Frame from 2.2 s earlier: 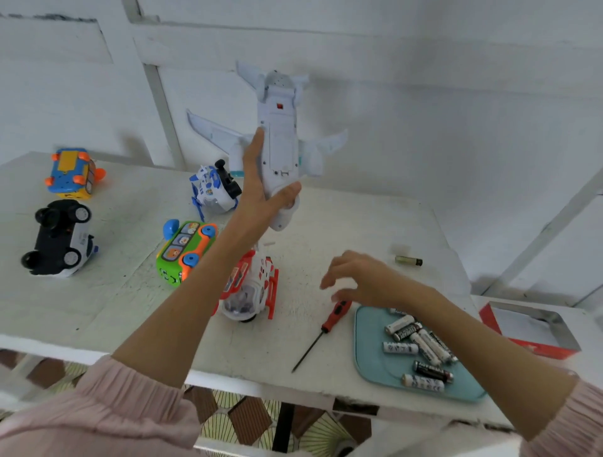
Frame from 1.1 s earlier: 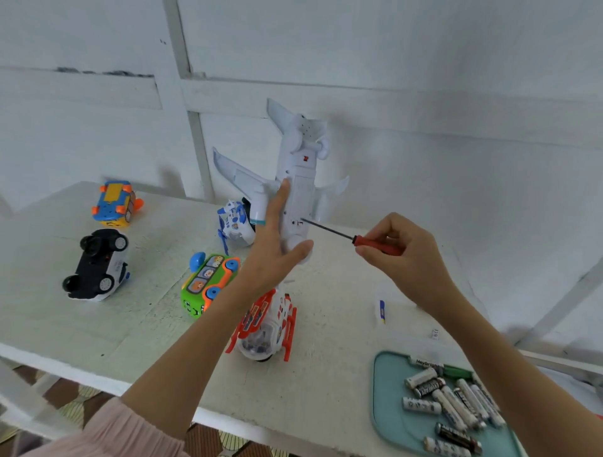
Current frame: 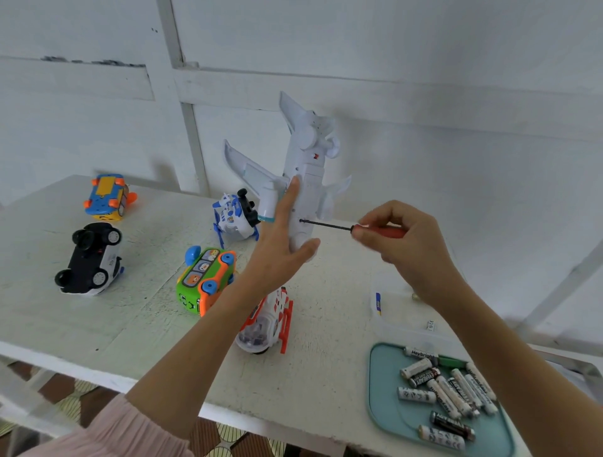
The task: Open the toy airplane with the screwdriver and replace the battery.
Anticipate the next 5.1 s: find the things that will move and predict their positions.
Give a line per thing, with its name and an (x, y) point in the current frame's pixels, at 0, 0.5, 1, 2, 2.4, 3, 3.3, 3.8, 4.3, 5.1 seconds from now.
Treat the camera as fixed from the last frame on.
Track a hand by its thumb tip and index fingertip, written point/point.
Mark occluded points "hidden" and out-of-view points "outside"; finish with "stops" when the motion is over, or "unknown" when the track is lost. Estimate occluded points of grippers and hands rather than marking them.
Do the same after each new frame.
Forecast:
red-handled screwdriver: (354, 229) (352, 228) (358, 230) (359, 230) (355, 225) (350, 229) (356, 233) (362, 234) (368, 236) (358, 240)
left hand: (320, 235)/(294, 173) (318, 241)/(301, 180) (323, 241)/(306, 177) (325, 236)/(307, 173) (325, 231)/(296, 175) (322, 237)/(291, 180) (324, 237)/(294, 180) (330, 238)/(304, 178) (314, 226)/(293, 174) (313, 223)/(287, 175)
right hand: (352, 226)/(360, 225) (352, 232)/(359, 226) (359, 216)/(369, 239) (368, 204)/(373, 243) (371, 192)/(368, 234) (357, 232)/(356, 228) (361, 216)/(363, 240) (361, 222)/(366, 239) (366, 241)/(364, 232) (363, 246)/(360, 244)

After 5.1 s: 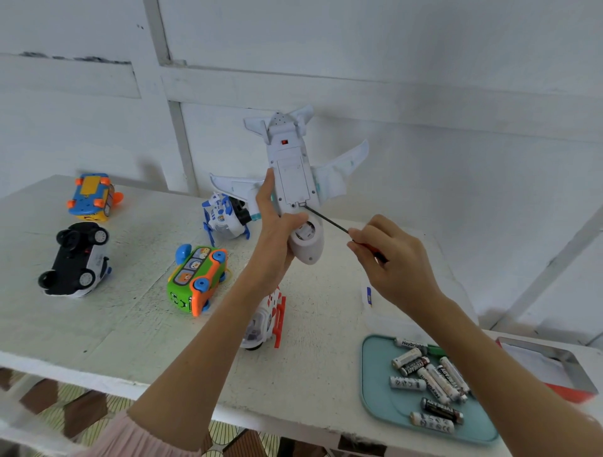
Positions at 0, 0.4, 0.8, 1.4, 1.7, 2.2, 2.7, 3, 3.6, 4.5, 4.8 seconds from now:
white toy airplane: (291, 179) (298, 182) (300, 190) (316, 215) (323, 233) (337, 236) (338, 237) (337, 237) (330, 233) (298, 209) (301, 207)
red-handled screwdriver: (350, 233) (352, 238) (355, 246) (359, 253) (363, 270) (373, 274) (371, 279) (370, 278) (376, 276) (341, 324) (360, 339)
white battery cover: (293, 179) (299, 181) (300, 189) (317, 214) (327, 230) (340, 236) (342, 236) (342, 237) (343, 252) (315, 318) (322, 313)
blue battery: hidden hidden hidden hidden hidden hidden hidden hidden (335, 232) (303, 209) (306, 208)
white battery: hidden hidden hidden hidden hidden hidden hidden hidden (327, 231) (295, 207) (299, 205)
left hand: (305, 217)/(278, 170) (307, 217)/(286, 171) (311, 220)/(288, 179) (321, 245)/(303, 198) (329, 259)/(318, 212) (335, 268)/(332, 216) (335, 265)/(331, 218) (339, 269)/(335, 219) (334, 259)/(325, 214) (306, 235)/(289, 190) (308, 237)/(292, 188)
right hand: (354, 239)/(352, 237) (353, 241)/(353, 244) (355, 248)/(356, 251) (347, 253)/(336, 212) (345, 271)/(326, 233) (357, 275)/(336, 241) (352, 280)/(339, 240) (352, 275)/(336, 237) (359, 274)/(344, 240) (334, 331)/(316, 304) (354, 349)/(344, 320)

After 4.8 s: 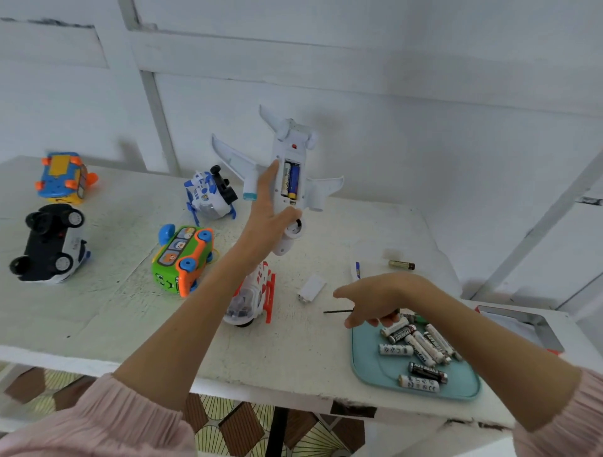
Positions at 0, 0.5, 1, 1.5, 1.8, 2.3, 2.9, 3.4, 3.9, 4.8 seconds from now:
white toy airplane: (289, 181) (328, 184) (356, 185) (357, 181) (374, 189) (397, 207) (404, 206) (406, 191) (408, 198) (411, 204)
red-handled screwdriver: (351, 311) (384, 202) (394, 223) (402, 226) (434, 208) (446, 216) (444, 225) (457, 206) (462, 213) (473, 233)
blue battery: (294, 180) (332, 188) (358, 186) (359, 181) (376, 192) (396, 217) (394, 267) stops
white battery: (286, 179) (329, 184) (362, 183) (362, 179) (382, 186) (406, 208) (414, 197) (421, 186) (422, 196) (425, 271)
left hand: (296, 212)/(279, 162) (340, 229)/(322, 166) (367, 230)/(351, 163) (373, 216)/(343, 165) (373, 231)/(370, 169) (383, 247)/(401, 194) (384, 243)/(411, 194) (400, 228)/(406, 175) (394, 239)/(412, 184) (387, 242)/(415, 195)
right hand: (345, 320)/(335, 294) (384, 206)/(381, 212) (394, 222)/(389, 224) (403, 226)/(398, 220) (430, 206)/(432, 203) (446, 209)/(456, 209) (443, 220)/(455, 225) (452, 203)/(461, 209) (457, 212)/(468, 217) (469, 230)/(479, 232)

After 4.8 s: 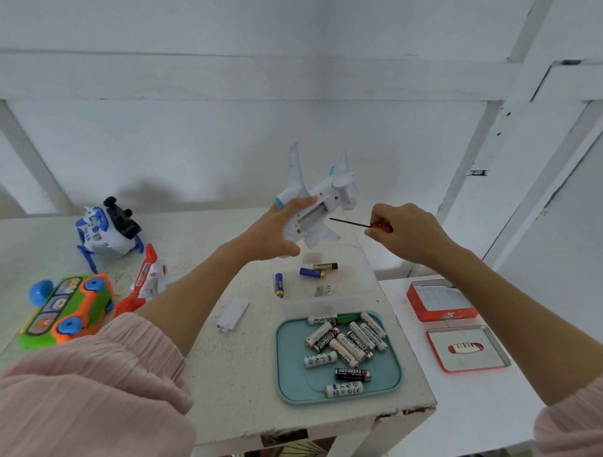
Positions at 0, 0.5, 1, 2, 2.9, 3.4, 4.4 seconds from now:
white toy airplane: (313, 207) (303, 196) (302, 195) (316, 208) (327, 216) (308, 208) (211, 240)
red-handled screwdriver: (370, 226) (331, 225) (324, 232) (351, 215) (376, 231) (365, 236) (228, 364)
white battery: hidden (301, 196) (300, 195) (315, 213) (326, 225) (327, 291) hidden
left hand: (298, 249)/(315, 198) (306, 237)/(297, 178) (308, 236)/(294, 178) (311, 251)/(316, 197) (309, 254)/(331, 206) (306, 247)/(308, 193) (229, 279)/(193, 227)
right hand: (365, 224)/(376, 225) (329, 220)/(337, 222) (329, 246)/(335, 242) (349, 211)/(356, 210) (369, 227)/(378, 229) (357, 237)/(367, 239) (246, 353)/(238, 350)

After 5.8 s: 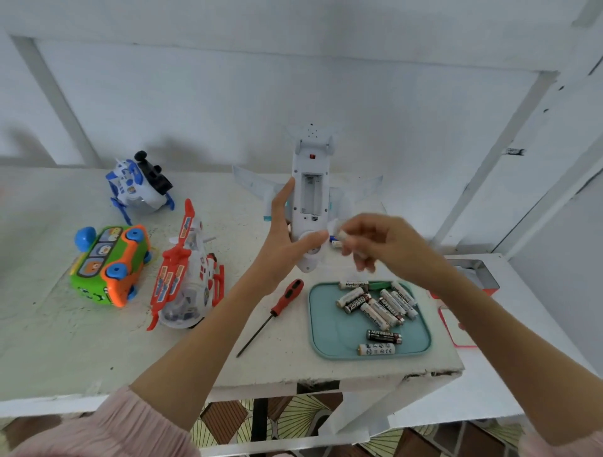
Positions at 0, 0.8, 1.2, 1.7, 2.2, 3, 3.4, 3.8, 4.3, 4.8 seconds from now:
white toy airplane: (310, 196) (311, 194) (319, 197) (318, 193) (321, 199) (330, 209) (327, 216) stops
white battery with symbols: (341, 236) (319, 197) (324, 195) (318, 193) (320, 202) (323, 211) (325, 215) stops
black battery: (357, 302) (357, 302) (357, 302) (357, 302) (357, 302) (357, 302) (357, 302) (356, 306) (361, 251) (331, 212)
left hand: (332, 231)/(298, 176) (321, 235)/(300, 180) (333, 240)/(312, 184) (331, 236)/(311, 179) (334, 239)/(312, 180) (336, 253)/(323, 194) (334, 256)/(317, 200) stops
right hand: (343, 241)/(338, 240) (319, 197)/(327, 201) (321, 197)/(329, 197) (319, 209)/(321, 193) (321, 211)/(338, 213) (335, 204)/(339, 212) (353, 270)/(351, 266) (353, 314)/(341, 301) (362, 251)/(358, 247) (338, 220)/(328, 214)

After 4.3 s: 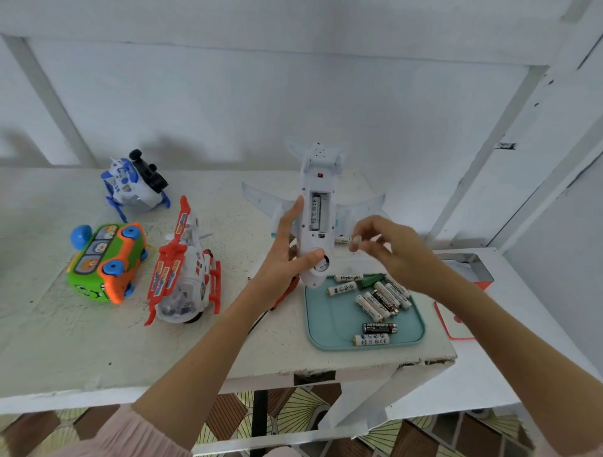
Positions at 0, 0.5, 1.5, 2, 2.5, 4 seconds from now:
black battery: (355, 243) (324, 205) stops
white battery with symbols: (342, 288) (342, 288) (342, 288) (342, 288) (342, 292) (315, 209)
right hand: (356, 243)/(352, 240) (332, 214)/(322, 208) (321, 223)/(315, 215) (347, 231)/(343, 226) (338, 301)/(331, 282) (314, 211)/(320, 196)

